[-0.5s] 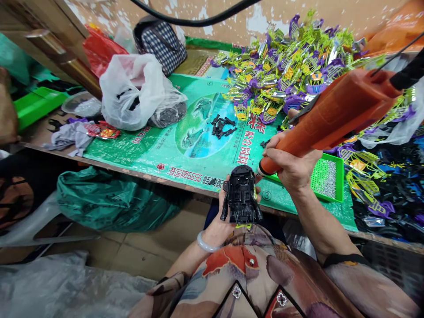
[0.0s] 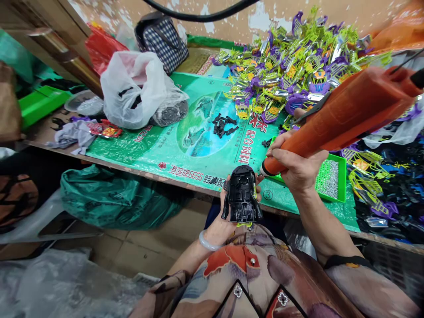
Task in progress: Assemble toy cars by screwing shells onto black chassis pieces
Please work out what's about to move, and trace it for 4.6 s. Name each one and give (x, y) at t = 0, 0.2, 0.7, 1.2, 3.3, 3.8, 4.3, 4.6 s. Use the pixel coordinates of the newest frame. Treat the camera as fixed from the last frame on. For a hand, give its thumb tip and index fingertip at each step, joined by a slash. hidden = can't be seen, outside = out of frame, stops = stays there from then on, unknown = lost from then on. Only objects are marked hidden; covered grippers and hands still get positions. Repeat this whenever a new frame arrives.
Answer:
black toy car with purple and green shell: (242, 195) (242, 196) (244, 196) (254, 197) hidden (241, 191) stops
orange electric screwdriver: (336, 120) (334, 121) (331, 121) (347, 130) (365, 114) (350, 116) (356, 115) (356, 120)
left hand: (234, 218)/(246, 211) (235, 217)/(247, 209) (242, 217)/(255, 202) (243, 174)/(261, 177) unknown
right hand: (271, 149)/(284, 147) (269, 151)/(280, 149) (268, 149)/(277, 149) (293, 147)/(304, 146) (295, 143)/(299, 142) (277, 154)/(286, 150) (284, 160)/(293, 131) (294, 160)/(292, 141)

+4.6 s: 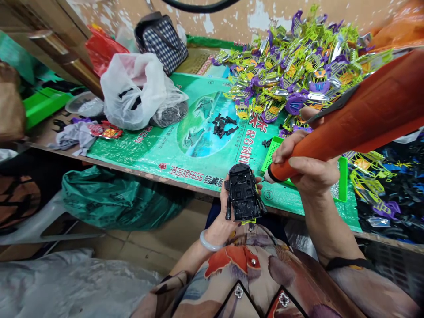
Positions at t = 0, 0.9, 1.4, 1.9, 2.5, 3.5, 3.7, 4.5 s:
black toy car with purple and green shell: (244, 193) (246, 194) (246, 194) (247, 194) (253, 195) stops
orange electric screwdriver: (358, 119) (349, 124) (352, 122) (349, 124) (349, 128) (324, 124) (318, 125) (349, 84)
left hand: (236, 217)/(258, 200) (237, 192)/(255, 185) (241, 186)/(251, 181) (232, 183)/(245, 175) (241, 174)/(257, 175) (238, 177)/(249, 173) unknown
right hand: (294, 161)/(293, 141) (288, 163)/(290, 144) (285, 163)/(290, 155) (284, 160)/(290, 153) (292, 154)/(301, 141) (262, 158)/(271, 140) (256, 160)/(264, 141) (295, 112)/(302, 114)

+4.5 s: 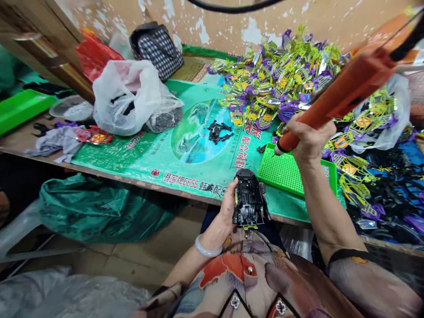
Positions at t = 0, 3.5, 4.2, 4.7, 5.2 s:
black toy car with purple and green shell: (249, 200) hidden (247, 209) (197, 232) (198, 223)
orange electric screwdriver: (335, 99) (259, 148) (289, 151) (308, 116) (301, 110)
right hand: (288, 122)/(294, 124) (245, 172)/(252, 153) (285, 145)/(299, 135) (273, 140)/(325, 108) (212, 141)/(220, 140)

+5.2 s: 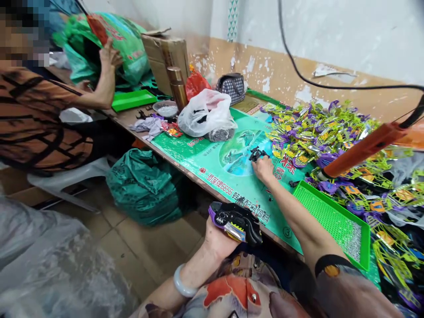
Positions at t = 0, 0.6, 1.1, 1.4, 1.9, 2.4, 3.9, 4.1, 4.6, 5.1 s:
black toy car with purple and green shell: (235, 223) (237, 209) (256, 235) (255, 241) (258, 243) (260, 246) (256, 245) (254, 241) (250, 234) (257, 245)
small black plastic clip: (255, 156) (264, 186) (270, 203) (272, 214) (264, 214) (265, 217) hidden hidden hidden hidden
small black plastic clip: hidden (266, 168) (266, 168) (266, 168) (266, 168) (266, 168) hidden (264, 167) (269, 189) (274, 199)
left hand: (221, 205)/(233, 210) (218, 191)/(236, 188) (254, 211)/(266, 217) (255, 207)/(267, 211) (258, 210)/(270, 211) (260, 212)/(271, 214) (252, 210)/(266, 209) (250, 208)/(267, 213) (246, 202)/(258, 196) (258, 210)/(269, 202)
right hand: (254, 162)/(259, 163) (263, 186)/(264, 188) (277, 205)/(273, 201) (274, 214)/(269, 212) (268, 217)/(264, 216) (266, 222)/(267, 213) unknown

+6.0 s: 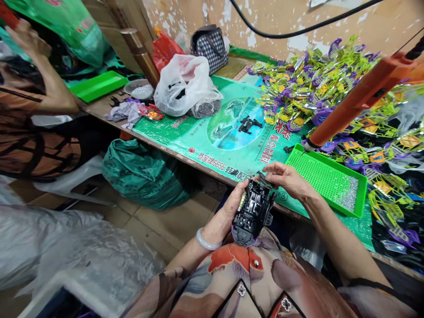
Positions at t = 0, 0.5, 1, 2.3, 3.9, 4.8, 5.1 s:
black toy car with purple and green shell: (252, 212) (251, 213) (252, 215) (258, 214) (266, 207) stops
orange electric screwdriver: (354, 102) (354, 102) (354, 102) (354, 102) (340, 110) (385, 124) (376, 125)
left hand: (250, 179)/(261, 176) (249, 180)/(261, 177) (252, 181)/(264, 180) (259, 181)/(270, 176) (264, 179)/(277, 177) stops
right hand: (265, 179)/(263, 175) (266, 180)/(267, 180) (266, 186)/(261, 187) (367, 119)/outside (311, 120)/(319, 116) (328, 145)/(337, 132) (322, 146)/(321, 132)

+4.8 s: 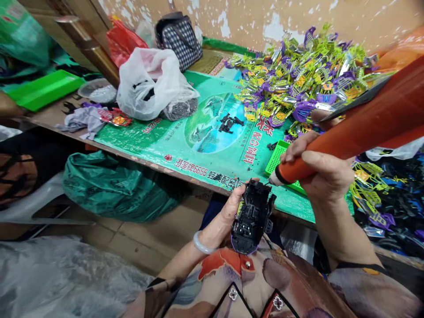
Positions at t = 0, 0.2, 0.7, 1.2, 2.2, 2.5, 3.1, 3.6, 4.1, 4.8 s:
left hand: (247, 184)/(258, 180) (245, 184)/(258, 181) (244, 185)/(258, 178) (245, 190)/(262, 181) (242, 182)/(261, 179) (245, 183)/(255, 170) (246, 185)/(259, 177) (246, 183)/(260, 176) (240, 188)/(260, 182) (247, 189)/(266, 182)
right hand: (303, 152)/(312, 134) (296, 155)/(296, 136) (299, 155)/(301, 134) (302, 149)/(307, 127) (281, 152)/(292, 147) (286, 145)/(294, 147) (310, 163)/(314, 148) (307, 173)/(313, 134) (306, 164)/(315, 137) (305, 174)/(315, 137)

